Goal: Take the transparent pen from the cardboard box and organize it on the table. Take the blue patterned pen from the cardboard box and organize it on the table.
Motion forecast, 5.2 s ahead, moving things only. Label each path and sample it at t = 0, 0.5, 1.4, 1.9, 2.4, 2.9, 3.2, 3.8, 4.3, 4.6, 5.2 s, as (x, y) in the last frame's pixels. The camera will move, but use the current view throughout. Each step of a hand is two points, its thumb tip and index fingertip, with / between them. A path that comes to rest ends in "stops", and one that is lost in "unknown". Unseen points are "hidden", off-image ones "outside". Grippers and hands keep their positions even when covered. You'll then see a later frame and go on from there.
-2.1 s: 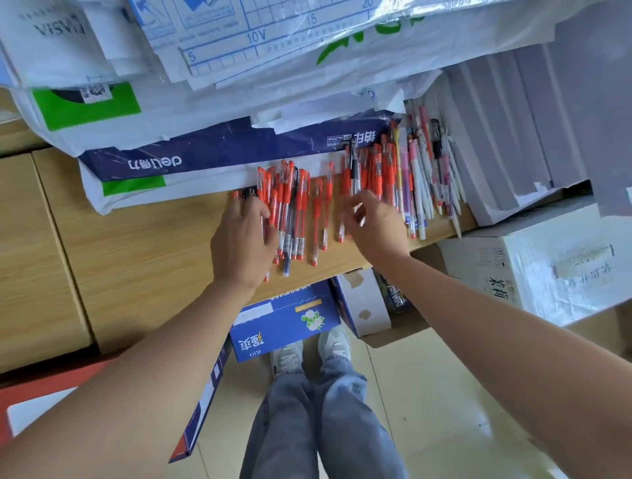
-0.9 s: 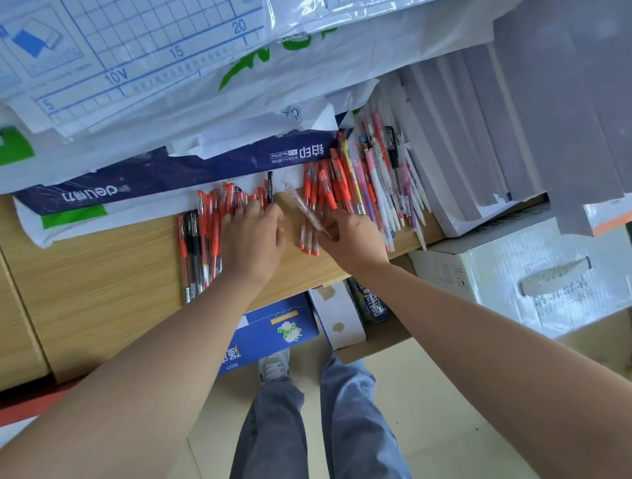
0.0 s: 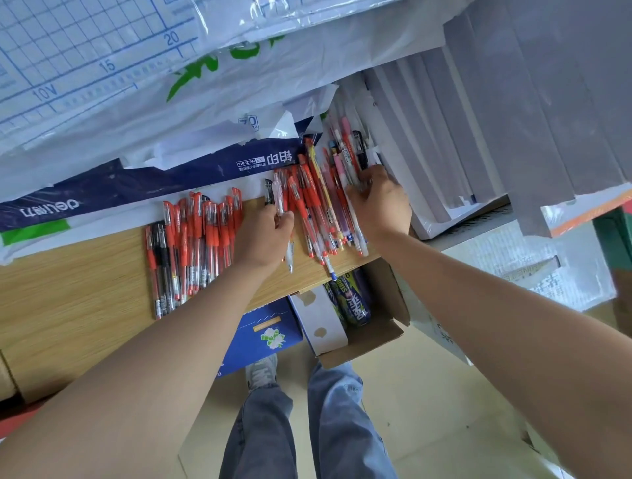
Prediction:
transparent pens with pale pink caps: (282, 215) (286, 216) (131, 290) (32, 316) (27, 327) (22, 330) stops
blue patterned pens: hidden hidden hidden hidden hidden hidden hidden hidden (288, 267) (288, 267) (289, 239)
left hand: (290, 209)/(281, 233) (289, 199)/(289, 216) (100, 286)/(115, 286) (6, 348)/(2, 319) (3, 333)/outside (19, 321)/(16, 294) (159, 287)/(162, 250) (240, 259)/(248, 226) (263, 265)/(271, 236) (285, 266)/(306, 235) (281, 249)/(281, 233)
right hand: (354, 183)/(364, 176) (350, 190)/(355, 196) (135, 313)/(155, 315) (50, 338)/(51, 338) (29, 326)/(38, 313) (101, 290)/(98, 287) (218, 275)/(203, 252) (311, 223)/(322, 216) (305, 245)/(324, 222) (323, 229)/(336, 214) (311, 258)/(323, 257)

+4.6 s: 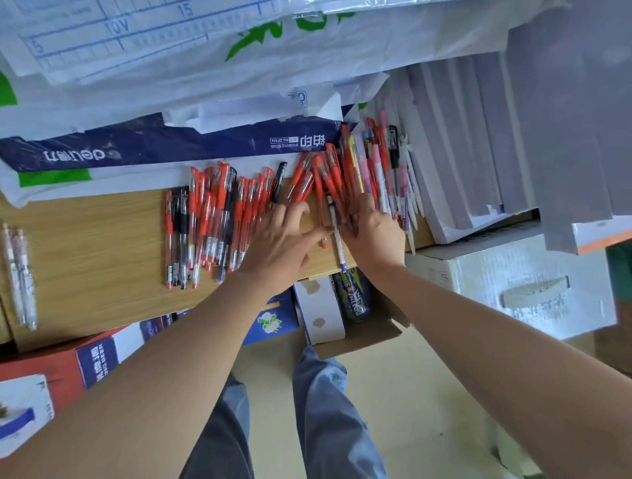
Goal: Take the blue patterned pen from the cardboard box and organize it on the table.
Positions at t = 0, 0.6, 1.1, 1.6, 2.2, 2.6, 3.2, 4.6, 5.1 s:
blue patterned pens: (336, 232) (333, 217) (349, 211) (343, 195) (356, 187) (350, 188) (373, 186) (389, 186) (377, 171)
left hand: (301, 250)/(326, 222) (300, 232)/(302, 216) (329, 199)/(324, 218) (321, 192)/(314, 210) (334, 193)/(331, 205) (328, 195)/(329, 210) (337, 185)/(341, 196) (345, 187)/(337, 208) (339, 183)/(341, 195)
right hand: (344, 219)/(359, 206) (328, 245)/(339, 246) (371, 204)/(378, 191) (339, 212)/(351, 196) (367, 196)/(379, 199) (357, 208)/(377, 211) (351, 215)/(352, 222) (395, 203)/(390, 194) (385, 196)/(387, 195)

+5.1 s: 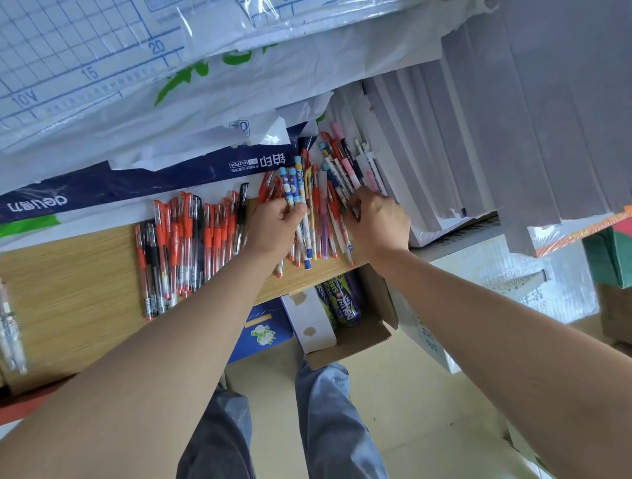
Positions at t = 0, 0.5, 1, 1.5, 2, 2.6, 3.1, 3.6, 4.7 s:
blue patterned pens: (299, 212) (295, 213) (305, 210) (303, 215) (279, 215) (257, 213) (201, 268) outside outside
left hand: (302, 200)/(307, 212) (299, 202)/(294, 220) (311, 201)/(309, 215) (311, 200)/(315, 210) (288, 197)/(283, 220) (266, 201)/(273, 206) (201, 250)/(212, 247) outside/(9, 373) outside
right hand: (354, 206)/(356, 204) (336, 217)/(348, 219) (328, 221)/(338, 225) (312, 227)/(313, 235) (332, 159)/(332, 153) (328, 119)/(328, 133) (205, 223)/(216, 225) outside outside

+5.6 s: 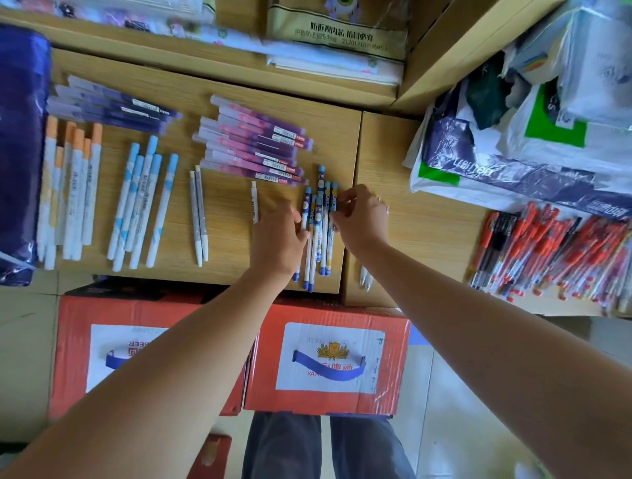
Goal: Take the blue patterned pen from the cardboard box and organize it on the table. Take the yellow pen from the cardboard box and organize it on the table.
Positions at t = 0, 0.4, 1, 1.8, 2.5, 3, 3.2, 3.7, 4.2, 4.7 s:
yellow pens: (620, 258) (620, 258) (620, 258) (620, 258) (620, 258) (620, 258) (620, 258) (616, 263) (615, 266) outside
left hand: (307, 225)/(296, 215) (315, 228)/(299, 219) (317, 226)/(296, 216) (351, 227)/(349, 227) (522, 298)/(538, 261) (567, 287)/(590, 261) (567, 295)/(600, 269) (566, 288)/(594, 268) (569, 285)/(599, 265) outside/(616, 269)
right hand: (340, 213)/(342, 199) (348, 219)/(345, 210) (340, 228)/(336, 216) (383, 233)/(378, 231) (574, 293)/(576, 262) (619, 277)/(619, 276) (597, 273)/(609, 275) (607, 271)/(610, 273) (594, 264)/(605, 276) (630, 286)/outside

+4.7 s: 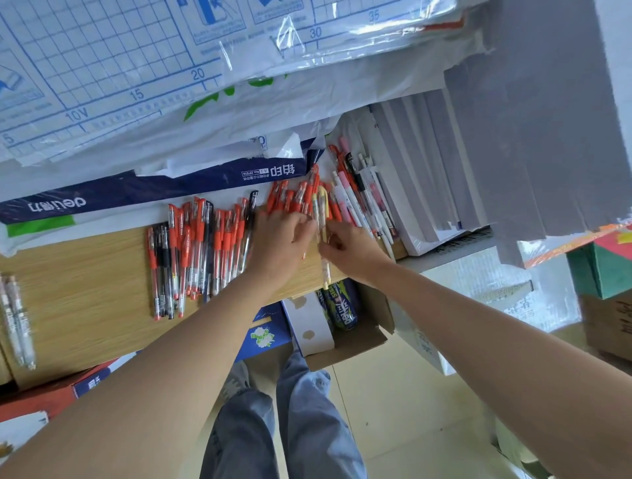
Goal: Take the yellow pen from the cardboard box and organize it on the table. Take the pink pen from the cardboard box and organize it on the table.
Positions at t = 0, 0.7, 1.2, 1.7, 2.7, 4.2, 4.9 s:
yellow pens: (323, 235) (232, 257) (78, 312) (73, 308) (67, 308) stops
left hand: (316, 222)/(309, 232) (218, 223)/(226, 241) (31, 320)/(2, 304) (31, 323)/(1, 308) (151, 295)/(141, 267) (276, 249)/(279, 222) (291, 203)/(291, 228)
right hand: (322, 246)/(327, 248) (226, 263)/(235, 263) (66, 317)/(84, 308) (73, 315)/(82, 296) (201, 290)/(191, 263) (346, 228)/(355, 228) (381, 208)/(388, 203)

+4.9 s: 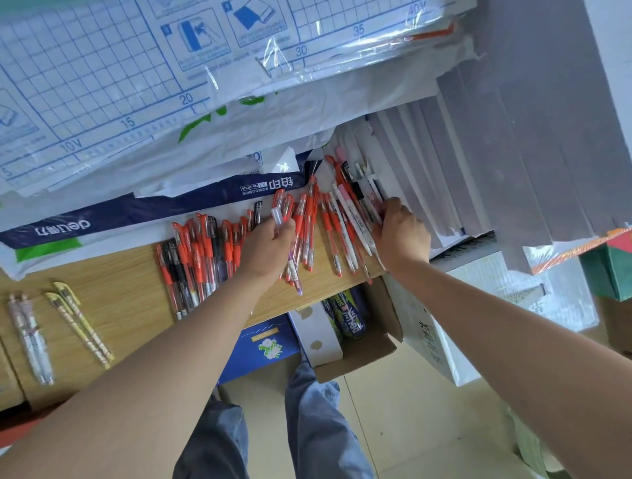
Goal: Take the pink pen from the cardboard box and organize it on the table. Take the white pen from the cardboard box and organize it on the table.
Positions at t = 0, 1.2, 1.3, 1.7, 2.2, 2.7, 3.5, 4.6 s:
pink pens: (286, 247) (90, 327) (24, 356) outside outside outside outside hidden
left hand: (290, 215)/(292, 240) (105, 277)/(105, 286) (55, 307)/(57, 318) outside outside outside outside (275, 281)/(287, 232)
right hand: (382, 215)/(390, 211) (139, 313)/(144, 309) (102, 328)/(107, 326) outside outside outside outside (350, 242)/(355, 235)

